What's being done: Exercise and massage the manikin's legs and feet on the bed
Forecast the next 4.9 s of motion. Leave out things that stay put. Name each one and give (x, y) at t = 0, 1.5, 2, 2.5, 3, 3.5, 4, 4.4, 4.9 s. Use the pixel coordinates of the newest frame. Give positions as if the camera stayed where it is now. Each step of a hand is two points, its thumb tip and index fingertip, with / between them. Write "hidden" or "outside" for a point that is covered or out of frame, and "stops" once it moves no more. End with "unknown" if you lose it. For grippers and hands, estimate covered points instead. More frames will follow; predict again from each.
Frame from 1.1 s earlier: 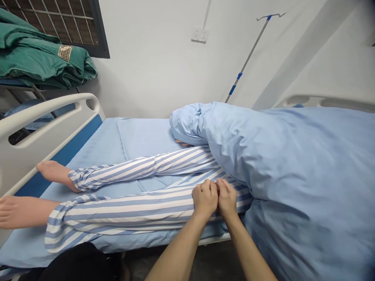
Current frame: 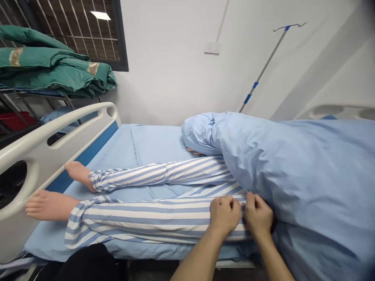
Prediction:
left hand: (234, 199)/(237, 209) (111, 199)/(109, 211) (98, 194)/(98, 205) (102, 196)/(106, 200) (102, 200)/(106, 202) (102, 186)/(104, 195) (106, 193)/(109, 199) (107, 193)/(109, 200) (114, 190)/(118, 195)

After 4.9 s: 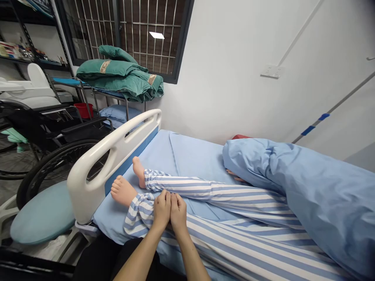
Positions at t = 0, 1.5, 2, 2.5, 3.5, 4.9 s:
left hand: (169, 194)/(170, 199) (178, 200)/(179, 209) (188, 200)/(188, 210) (193, 205)/(192, 215) (209, 212)/(209, 223) (233, 225)/(233, 231)
right hand: (172, 195)/(172, 204) (184, 200)/(184, 212) (193, 201)/(186, 211) (200, 205)/(198, 217) (218, 214)/(215, 225) (249, 226)/(252, 241)

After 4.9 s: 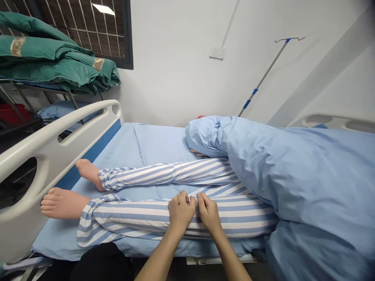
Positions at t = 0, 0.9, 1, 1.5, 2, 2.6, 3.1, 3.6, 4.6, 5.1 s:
left hand: (189, 197)/(189, 203) (208, 198)/(207, 207) (214, 198)/(212, 207) (215, 198)/(216, 207) (227, 196)/(231, 205) (242, 198)/(245, 205) (244, 204)/(247, 211) (181, 197)/(180, 204) (118, 201)/(119, 203) (117, 202)/(119, 202)
right hand: (198, 194)/(201, 206) (217, 196)/(218, 207) (219, 196)/(219, 206) (223, 196)/(228, 208) (236, 193)/(237, 205) (250, 194)/(250, 205) (255, 190)/(257, 201) (251, 191)/(254, 201) (241, 193)/(245, 204) unknown

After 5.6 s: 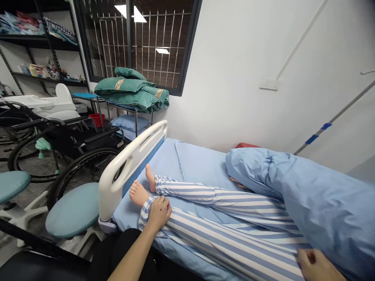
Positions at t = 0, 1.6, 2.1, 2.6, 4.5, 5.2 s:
manikin leg in striped pajamas: (206, 195) (206, 195) (206, 195) (228, 182) (216, 183) (231, 176)
left hand: (167, 204)/(168, 206) (167, 197)/(165, 188) unknown
right hand: (299, 249)/(303, 262) (198, 203)/(196, 197) (164, 188)/(163, 182) (181, 161)/(181, 154) (171, 171)/(173, 162) (206, 135)/(209, 128)

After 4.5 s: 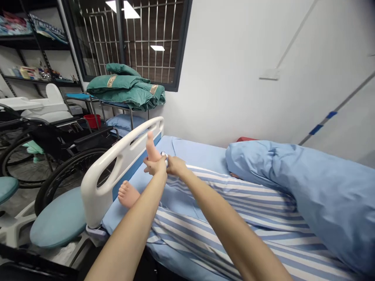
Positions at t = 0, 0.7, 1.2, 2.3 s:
manikin leg in striped pajamas: (214, 181) (230, 172) (210, 195) (213, 186)
left hand: (161, 152)/(149, 159) (213, 109)/(193, 91) (138, 177)/(135, 177) (155, 165)/(147, 165)
right hand: (164, 170)/(166, 160) (198, 126)/(201, 118) (160, 186)/(162, 177) (162, 177)/(165, 167)

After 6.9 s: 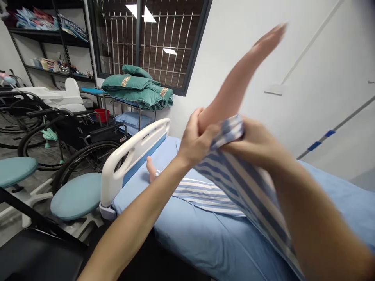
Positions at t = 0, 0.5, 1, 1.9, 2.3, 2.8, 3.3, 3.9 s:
manikin leg in striped pajamas: (255, 199) (217, 202) (198, 218) (202, 215) (223, 188) (202, 200) (196, 214) (198, 217)
left hand: (220, 122)/(207, 107) (176, 154)/(172, 146) (149, 189)/(148, 186) (152, 178)/(150, 175) (206, 129)/(193, 119) (171, 151)/(167, 150) (150, 184)/(148, 183) unknown
right hand: (220, 141)/(219, 130) (171, 165)/(175, 152) (152, 199)/(152, 190) (153, 191)/(154, 179) (191, 149)/(190, 143) (165, 170)/(169, 158) (153, 195)/(154, 187) (153, 195)/(154, 186)

